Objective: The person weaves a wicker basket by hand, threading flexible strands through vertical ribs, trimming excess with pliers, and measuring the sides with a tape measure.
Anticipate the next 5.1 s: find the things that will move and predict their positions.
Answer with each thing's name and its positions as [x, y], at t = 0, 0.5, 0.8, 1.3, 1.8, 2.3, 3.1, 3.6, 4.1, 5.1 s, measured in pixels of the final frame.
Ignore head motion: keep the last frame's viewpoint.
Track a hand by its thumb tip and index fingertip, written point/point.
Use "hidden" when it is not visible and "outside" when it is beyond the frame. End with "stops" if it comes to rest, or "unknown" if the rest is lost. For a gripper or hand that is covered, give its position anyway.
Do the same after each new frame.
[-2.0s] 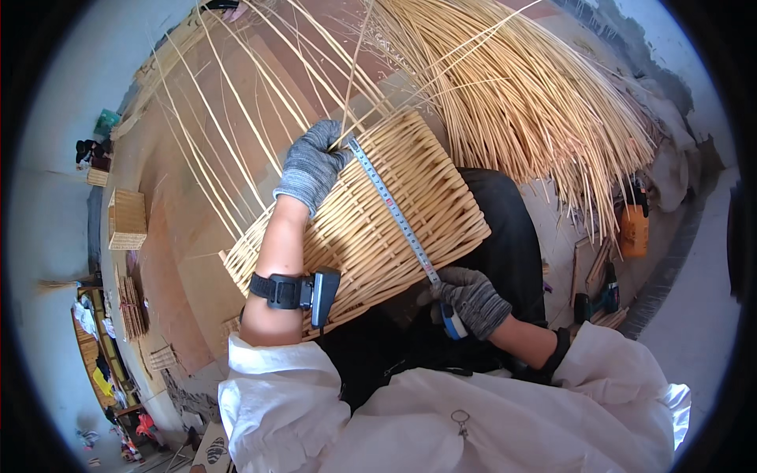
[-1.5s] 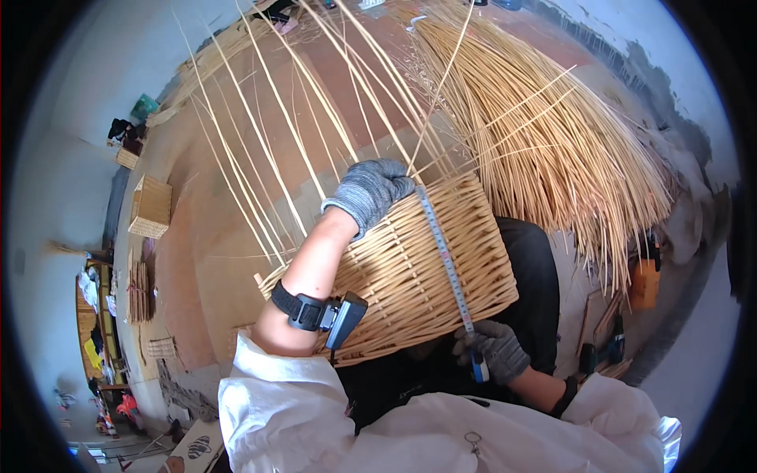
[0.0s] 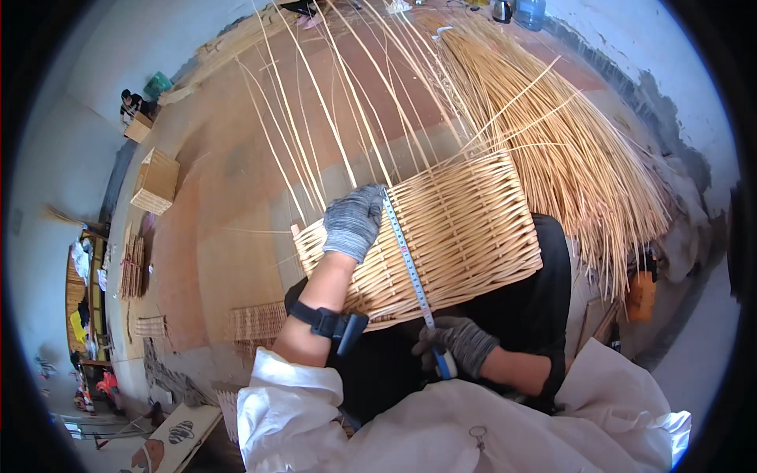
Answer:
woven wicker basket: [420, 242] [419, 236] [421, 240] [423, 234] [423, 231] [425, 232] [423, 232] [430, 227] [430, 227] [424, 229]
blue and white tape measure: [445, 363] [432, 353] [462, 337] [492, 329] [474, 344] [455, 349] [523, 314] [523, 314] [525, 313] [523, 323]
left hand: [381, 196]/[380, 187] [378, 189]/[377, 180] [393, 174]/[398, 165] [403, 161]/[388, 172] [406, 184]/[403, 175] [407, 173]/[401, 167] [453, 155]/[446, 146] [464, 161]/[461, 153] [457, 162]/[454, 155] [448, 154]/[438, 153]
right hand: [425, 333]/[421, 336] [425, 322]/[419, 319] [456, 306]/[450, 302] [489, 296]/[481, 293] [461, 313]/[455, 314] [449, 317]/[442, 310] [525, 276]/[516, 276] [519, 279]/[511, 279] [519, 280]/[510, 281] [513, 290]/[503, 296]

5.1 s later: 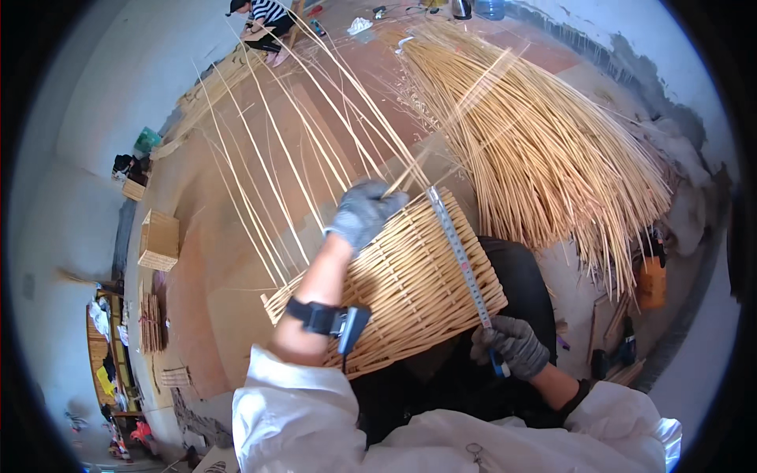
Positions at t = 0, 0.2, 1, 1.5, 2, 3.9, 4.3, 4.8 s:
blue and white tape measure: [499, 363] [484, 371] [470, 379] [488, 362] [476, 381] [438, 393] [437, 393] [444, 391]
left hand: [400, 201]/[393, 199] [384, 212]/[380, 209] [389, 229]/[388, 203] [387, 217]/[383, 208] [361, 218]/[358, 216] [365, 233]/[364, 219] [365, 233]/[364, 217] [360, 227]/[359, 219]
right hand: [485, 332]/[477, 337] [461, 335]/[457, 344] [454, 350]/[446, 349] [479, 337]/[471, 335] [450, 349]/[446, 355] [423, 365]/[416, 365] [424, 362]/[415, 364] [430, 358]/[423, 366]

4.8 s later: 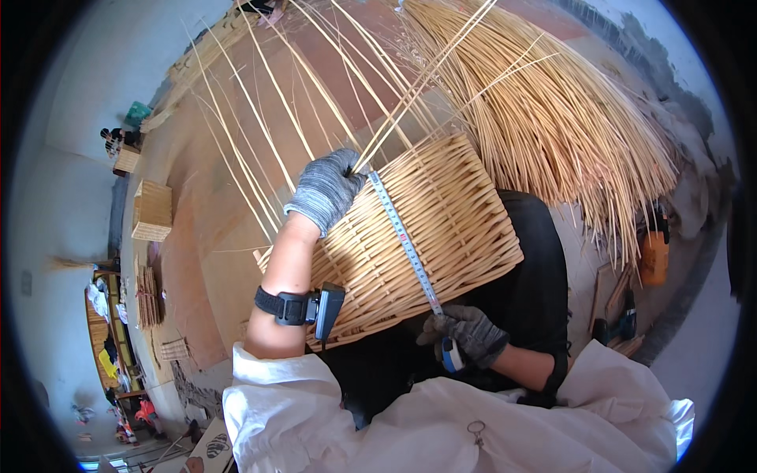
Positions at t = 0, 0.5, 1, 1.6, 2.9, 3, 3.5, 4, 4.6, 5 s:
woven wicker basket: [393, 240] [391, 239] [396, 237] [397, 236] [394, 259] [402, 259] [378, 255] [397, 252] [407, 253] [401, 257]
blue and white tape measure: [451, 354] [462, 347] [484, 347] [482, 338] [568, 257] [573, 258] [603, 259] [423, 372] [411, 378] [412, 382]
left hand: [361, 174]/[359, 167] [390, 162]/[375, 150] [379, 168]/[378, 156] [388, 146]/[383, 141] [439, 174]/[444, 161] [454, 175]/[458, 155] [239, 206]/[233, 195] [326, 230]/[320, 217] [316, 220]/[316, 213] [311, 226]/[311, 215]
right hand: [436, 317]/[429, 326] [456, 304]/[444, 312] [464, 309]/[456, 316] [472, 303]/[464, 308] [554, 247]/[552, 241] [564, 254]/[562, 251] [606, 235]/[602, 233] [411, 328]/[411, 337] [409, 349]/[404, 351] [405, 352]/[402, 357]

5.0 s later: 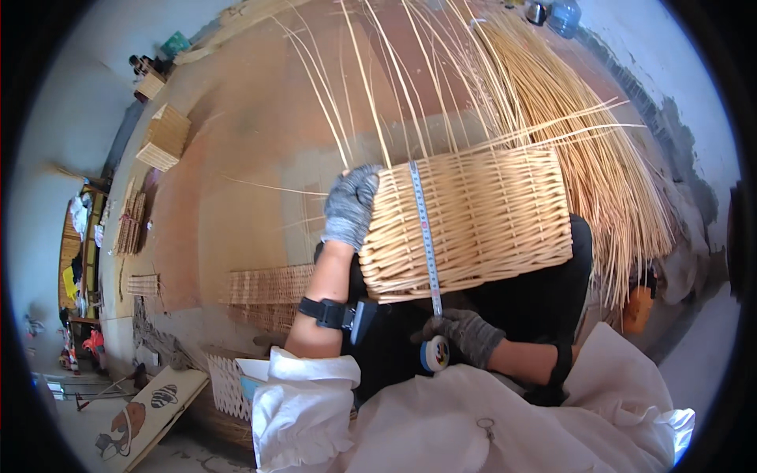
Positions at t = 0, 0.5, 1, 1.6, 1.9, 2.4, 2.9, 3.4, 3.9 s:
woven wicker basket: [464, 222] [465, 222] [461, 221] [446, 231] [391, 263] [441, 222] [425, 240] [423, 241] [458, 225]
blue and white tape measure: [435, 354] [423, 363] [417, 350] [442, 359] [557, 325] [549, 312] [536, 331] [548, 349] hidden
left hand: [371, 176]/[373, 166] [365, 174]/[364, 162] [372, 174]/[374, 167] [378, 189]/[342, 148] [490, 180]/[446, 123] [438, 175]/[423, 147] [454, 176]/[433, 172] [505, 196]/[483, 174] [364, 216]/[351, 188]
right hand: [430, 324]/[423, 330] [405, 334]/[402, 342] [405, 316]/[396, 307] [431, 329]/[415, 325] [554, 283]/[545, 282] [545, 293]/[539, 293] [536, 319]/[535, 319] [563, 287]/[563, 283] [560, 214]/[557, 204]

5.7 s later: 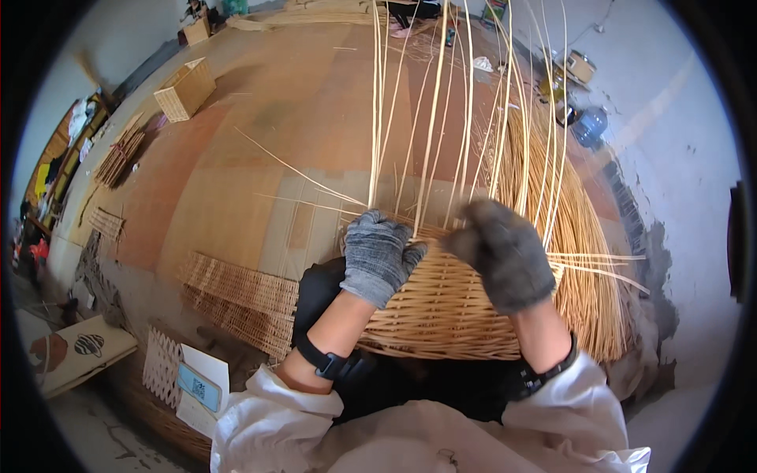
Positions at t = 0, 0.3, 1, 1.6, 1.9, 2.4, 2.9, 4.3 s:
woven wicker basket: [450, 290] [444, 289] [448, 300] [437, 307] [397, 303] [416, 274] [419, 287] [413, 292]
left hand: [419, 246]/[407, 235] [352, 221]/[344, 206] [358, 247]/[353, 249] [399, 288]/[367, 240] [464, 281]/[448, 250] [445, 236]/[441, 217] [464, 240]/[446, 198] [407, 192]/[416, 198]
right hand: [469, 223]/[456, 215] [364, 196]/[361, 184] [362, 276]/[382, 238] [393, 298]/[414, 234] [452, 279]/[447, 228] [450, 247]/[456, 229] [480, 236]/[477, 229] [451, 226]/[468, 201]

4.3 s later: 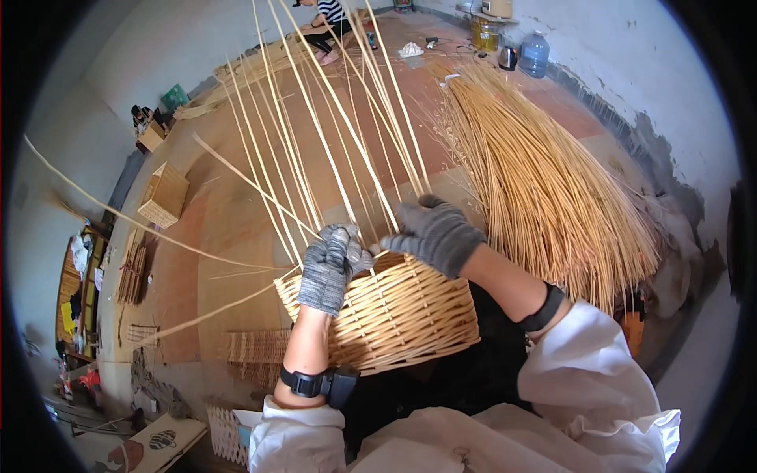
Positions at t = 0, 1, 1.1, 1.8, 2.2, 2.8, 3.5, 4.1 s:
woven wicker basket: [381, 307] [362, 303] [365, 302] [381, 304] [383, 301] [383, 291] [418, 273] [416, 272]
left hand: [340, 227]/[353, 228] [381, 210]/[366, 223] [384, 210]/[364, 211] [393, 207]/[399, 215] [407, 240]/[408, 239] [412, 233]/[398, 234] [356, 278]/[345, 268] [422, 339]/[429, 328]
right hand: [390, 238]/[402, 207] [386, 230]/[393, 232] [386, 231]/[395, 227] [432, 218]/[428, 197] [447, 231]/[435, 227] [428, 205]/[415, 193] [524, 277]/[520, 278] [517, 387]/[517, 389]

